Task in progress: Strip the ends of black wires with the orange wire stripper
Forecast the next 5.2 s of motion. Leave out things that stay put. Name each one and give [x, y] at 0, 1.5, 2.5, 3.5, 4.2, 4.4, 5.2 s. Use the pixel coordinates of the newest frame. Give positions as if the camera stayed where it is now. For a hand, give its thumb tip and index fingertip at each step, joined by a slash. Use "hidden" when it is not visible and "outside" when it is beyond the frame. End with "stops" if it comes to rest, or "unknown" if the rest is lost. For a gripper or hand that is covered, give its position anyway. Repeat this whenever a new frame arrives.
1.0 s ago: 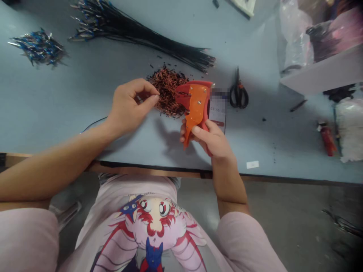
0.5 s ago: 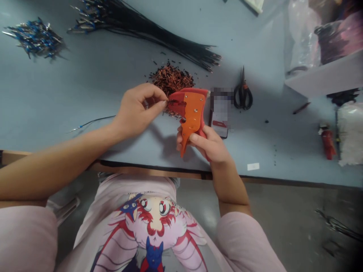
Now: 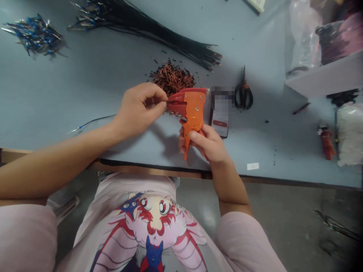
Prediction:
orange wire stripper: [194, 116] [194, 116] [194, 115] [169, 136] stops
black wire with blue connector: [112, 116] [112, 116] [111, 116] hidden [99, 92] [118, 103] [123, 106]
right hand: [189, 132]/[182, 128] [191, 133]/[178, 135] [195, 131]/[180, 130] [174, 138]/[178, 129] [210, 114]/[205, 114] [191, 119]/[185, 110] [189, 121]/[183, 122]

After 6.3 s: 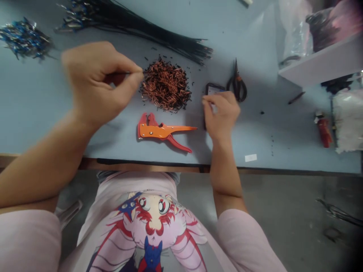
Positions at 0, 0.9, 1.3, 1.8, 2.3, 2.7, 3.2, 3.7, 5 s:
orange wire stripper: [161, 132] [167, 123] [200, 101] [188, 109] stops
black wire with blue connector: hidden [135, 67] [151, 86] [167, 107] [173, 112] stops
right hand: [209, 98]/[204, 98] [174, 133]/[172, 118] [198, 111]/[185, 110] [190, 123]/[174, 120] [192, 121]/[174, 122] [193, 119]/[176, 124] [192, 119]/[177, 126] [189, 118]/[177, 125] [189, 120]/[177, 128]

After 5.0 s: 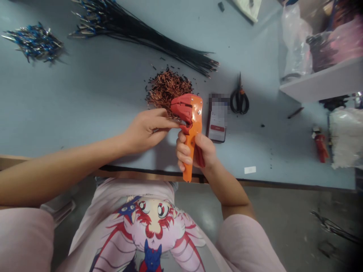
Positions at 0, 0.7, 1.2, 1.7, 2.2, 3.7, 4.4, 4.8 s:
orange wire stripper: [195, 127] [192, 128] [191, 129] [191, 129] [192, 129] [200, 120] [209, 115] [209, 117]
black wire with blue connector: [178, 126] [176, 127] [177, 127] [177, 129] [177, 128] [177, 134] [124, 156] [136, 146]
left hand: [168, 127]/[181, 129] [172, 127]/[177, 130] [174, 128]/[180, 131] [172, 129]/[180, 131] [170, 129]/[181, 132] [173, 137]/[174, 138] [163, 138]/[165, 142] [165, 121]/[164, 123]
right hand: [196, 135]/[183, 141] [194, 135]/[180, 140] [193, 137]/[179, 141] [193, 138]/[179, 143] [193, 137]/[180, 144] [181, 136]/[185, 132] [191, 130]/[192, 124] [193, 131]/[191, 122]

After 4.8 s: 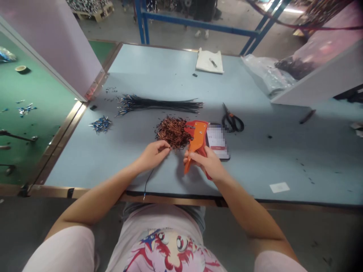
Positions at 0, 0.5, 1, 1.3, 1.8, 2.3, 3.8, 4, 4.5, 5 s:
orange wire stripper: [198, 141] [196, 145] [193, 148] [192, 149] [191, 150] [191, 149] [183, 151] stops
black wire with blue connector: [152, 172] [129, 123] hidden hidden hidden hidden hidden hidden hidden hidden
black wire with blue connector: hidden hidden hidden hidden hidden [132, 104] [134, 148] stops
left hand: [170, 150]/[170, 152] [133, 122]/[128, 126] [117, 117]/[115, 116] [115, 113]/[116, 113] [118, 108]/[119, 107] [131, 105]/[130, 105] [163, 143]/[166, 143] [163, 144]/[166, 143] stops
right hand: [188, 153]/[189, 147] [186, 154]/[187, 151] [183, 159]/[185, 155] [183, 162]/[184, 156] [182, 165]/[183, 159] [182, 163]/[184, 157] [179, 166]/[178, 160] [178, 164]/[179, 161] [179, 163]/[183, 165] [178, 160]/[184, 166]

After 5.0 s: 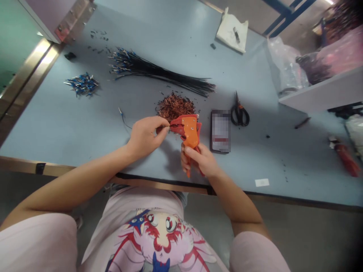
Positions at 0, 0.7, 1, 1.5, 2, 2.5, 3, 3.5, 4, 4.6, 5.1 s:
orange wire stripper: [191, 138] [199, 137] [195, 140] [196, 142] [195, 139] [172, 157] stops
black wire with blue connector: [129, 127] [131, 123] [131, 124] [132, 125] [130, 124] [118, 120] [138, 133] [141, 133] [102, 121] [137, 133] [126, 128]
left hand: [167, 127]/[169, 129] [167, 125]/[169, 128] [167, 127]/[169, 128] [168, 128]/[171, 130] [166, 127]/[168, 130] [159, 117]/[161, 120] [177, 144]/[175, 146] [173, 156]/[170, 158] [155, 121]/[155, 125] [169, 141]/[168, 145] [162, 133]/[159, 139]
right hand: [183, 149]/[186, 154] [192, 155]/[185, 149] [188, 157]/[183, 152] [188, 152]/[186, 157] [193, 154]/[183, 150] [174, 162]/[174, 148] [184, 149]/[183, 145] [183, 156]/[181, 158] [203, 144]/[202, 149] [185, 144]/[180, 144] [201, 135]/[195, 136]

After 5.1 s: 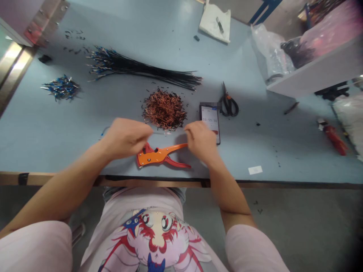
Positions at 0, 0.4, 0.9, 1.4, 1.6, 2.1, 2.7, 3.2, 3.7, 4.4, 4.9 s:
orange wire stripper: [159, 156] [159, 156] [159, 157] [179, 126] [174, 131] [172, 136] [172, 136] [184, 125] [180, 129] [174, 135] [174, 133]
black wire with blue connector: [107, 128] [104, 132] [143, 105] [154, 122] [164, 129] [167, 137] [167, 138] [150, 122] [156, 122] [156, 123] [155, 125]
left hand: [147, 131]/[145, 137] [148, 125]/[152, 126] [139, 110]/[143, 108] [151, 121]/[150, 123] [162, 132]/[161, 131] [166, 138]/[170, 139] [166, 140]/[170, 141] [156, 130]/[152, 119] [152, 124]/[154, 126] [153, 124]/[156, 127] [151, 127]/[153, 130]
right hand: [190, 129]/[184, 131] [185, 126]/[175, 122] [165, 167]/[161, 150] [186, 132]/[173, 134] [178, 140]/[167, 140] [183, 144]/[167, 148] [179, 144]/[171, 151] [198, 119]/[178, 130] [178, 141]/[174, 139] [173, 145]/[171, 147] [173, 141]/[176, 152]

